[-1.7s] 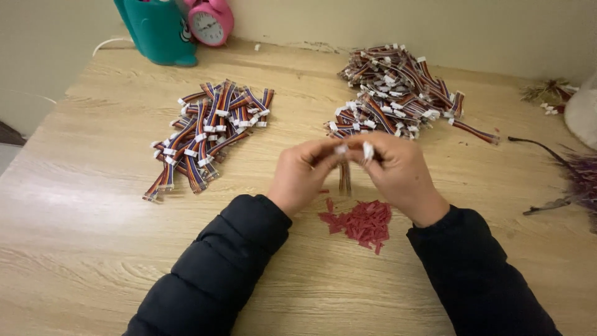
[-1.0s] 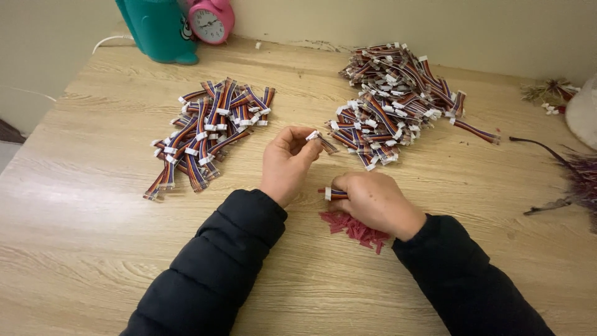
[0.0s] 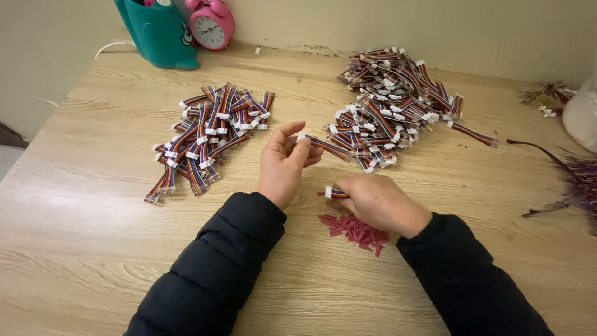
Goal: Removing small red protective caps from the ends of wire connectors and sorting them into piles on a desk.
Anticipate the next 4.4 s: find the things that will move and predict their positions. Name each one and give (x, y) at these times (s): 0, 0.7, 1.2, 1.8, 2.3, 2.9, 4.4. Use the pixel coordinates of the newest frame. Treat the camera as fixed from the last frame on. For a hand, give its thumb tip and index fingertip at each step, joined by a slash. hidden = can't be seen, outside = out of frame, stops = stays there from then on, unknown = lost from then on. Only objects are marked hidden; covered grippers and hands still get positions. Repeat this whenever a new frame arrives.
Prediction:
ribbon cable with white connector: (338, 193) (366, 160) (354, 164) (360, 162) (361, 165) (356, 163) (408, 132)
ribbon cable with white connector: (326, 147) (333, 150) (338, 164) (340, 160) (341, 162) (339, 162) (277, 95)
left hand: (306, 141)/(304, 128) (316, 144)/(320, 138) (336, 159)/(328, 148) (336, 159)/(327, 143) (334, 159)/(330, 145) (333, 158)/(333, 151) (254, 115)/(246, 114)
right hand: (338, 201)/(339, 197) (346, 157)/(339, 160) (348, 169)/(346, 130) (339, 167)/(340, 153) (342, 166)/(338, 151) (347, 167)/(355, 157) (390, 138)/(400, 128)

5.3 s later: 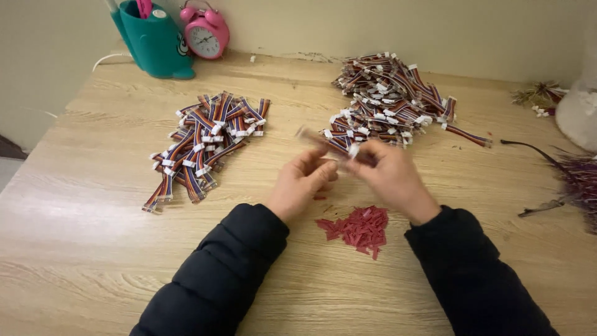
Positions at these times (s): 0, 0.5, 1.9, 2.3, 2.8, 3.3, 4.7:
ribbon cable with white connector: (362, 155) (368, 150) (335, 200) (355, 167) stops
ribbon cable with white connector: (324, 144) (331, 157) (333, 137) (350, 152) (352, 145) stops
left hand: (338, 166)/(330, 152) (339, 169)/(341, 166) (315, 155)/(315, 151) (334, 172)/(335, 167) (334, 165)/(334, 167) (333, 165)/(332, 169) (336, 171)/(336, 172)
right hand: (347, 170)/(351, 162) (343, 157)/(345, 141) (333, 203)/(333, 201) (336, 170)/(343, 170) (335, 173)/(330, 162) (334, 178)/(329, 157) (335, 176)/(334, 163)

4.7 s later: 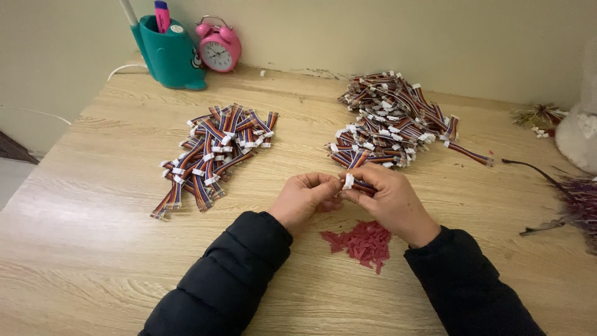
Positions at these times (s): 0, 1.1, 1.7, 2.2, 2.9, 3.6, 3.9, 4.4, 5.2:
ribbon cable with white connector: (358, 185) (363, 187) (363, 187) (358, 189) (357, 182) (347, 189) (345, 186) (346, 185) (367, 175)
ribbon cable with white connector: (357, 161) (341, 185) (344, 183) (342, 183) (339, 182) (341, 188) (339, 185) (339, 184) hidden
left hand: (343, 185)/(342, 186) (336, 179)/(332, 174) (339, 182)/(335, 175) (337, 180)/(335, 175) (333, 177)/(334, 172) (337, 187)/(337, 181) (337, 181)/(338, 174) (338, 179)/(337, 173) (269, 146)/(251, 123)
right hand: (342, 190)/(341, 178) (346, 189)/(349, 181) (344, 187)/(343, 180) (344, 191)/(340, 176) (350, 185)/(354, 176) (343, 189)/(344, 183) (341, 189)/(345, 182) (338, 188)/(343, 178) (357, 178)/(369, 159)

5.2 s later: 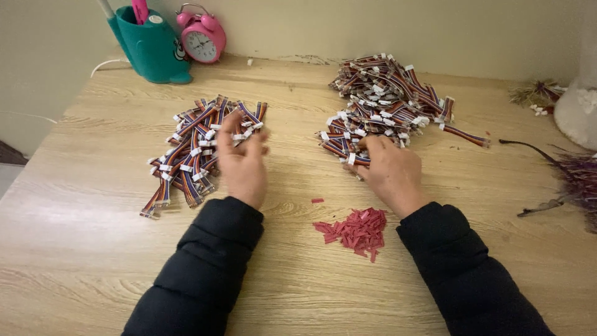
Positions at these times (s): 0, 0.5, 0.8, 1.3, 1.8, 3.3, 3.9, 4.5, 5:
ribbon cable with white connector: (359, 161) (361, 158) (391, 138) (402, 131) (339, 207) (344, 175) (341, 176) (350, 170) (348, 172)
ribbon cable with white connector: hidden hidden (359, 171) (348, 149) (334, 144) (331, 165) (326, 173) (331, 173) (331, 172)
left hand: (257, 136)/(237, 113) (302, 162)/(304, 140) (329, 167)/(330, 150) (331, 173)/(330, 159) (307, 156)/(306, 146) (323, 164)/(323, 159) (327, 173)/(321, 157) stops
right hand: (350, 166)/(360, 145) (366, 164)/(362, 156) (363, 138)/(359, 143) (380, 129)/(379, 136) (332, 220)/(338, 214) (343, 174)/(336, 169) (336, 180)/(328, 159) (334, 178)/(333, 169) (331, 179)/(329, 167)

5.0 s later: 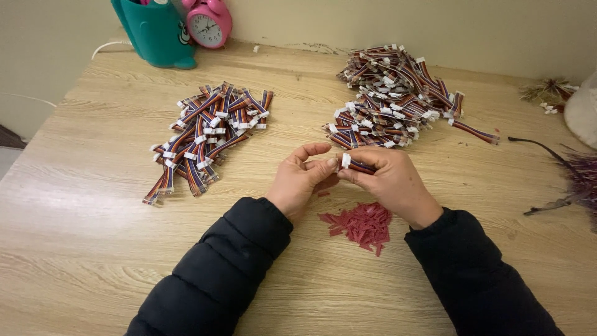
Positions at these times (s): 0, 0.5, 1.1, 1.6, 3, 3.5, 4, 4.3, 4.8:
ribbon cable with white connector: (356, 164) (359, 163) (348, 164) (343, 167) (394, 128) (377, 152) (381, 119) (379, 122) (373, 144)
ribbon cable with white connector: (338, 163) (337, 163) (336, 163) (335, 165) (315, 126) hidden hidden hidden hidden
left hand: (334, 162)/(326, 150) (332, 158)/(329, 151) (332, 157)/(329, 153) (334, 159)/(332, 156) (299, 130)/(293, 124) (247, 118)/(227, 102) (320, 160)/(326, 142) stops
right hand: (339, 170)/(337, 159) (340, 175)/(348, 138) (345, 170)/(347, 153) (339, 172)/(340, 156) (376, 135)/(385, 123) (364, 161)/(373, 144) (385, 127)/(375, 109) (382, 127)/(371, 109) (377, 148)/(363, 139)

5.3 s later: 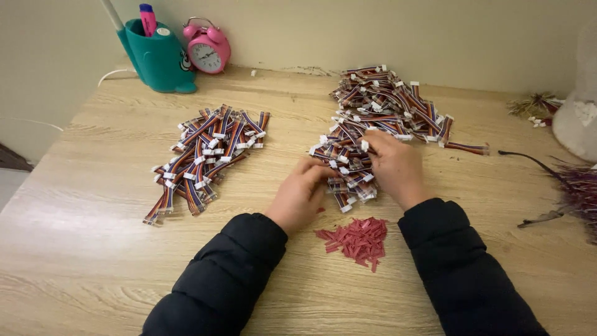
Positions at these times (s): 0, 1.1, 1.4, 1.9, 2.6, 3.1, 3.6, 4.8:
ribbon cable with white connector: (369, 148) (400, 140) (398, 149) (351, 205) (336, 200) (335, 201) (336, 206) (341, 195)
ribbon cable with white connector: hidden (355, 154) (352, 160) (343, 159) (336, 157) stops
left hand: (325, 185)/(335, 174) (336, 178)/(334, 175) (321, 162)/(327, 160) (314, 162)/(315, 154) stops
right hand: (367, 149)/(360, 141) (375, 143)/(379, 141) (374, 150)/(375, 146) (344, 212)/(352, 215) (343, 207)/(339, 200) (341, 202)/(331, 203) (344, 209)/(336, 209) (333, 201)/(326, 205)

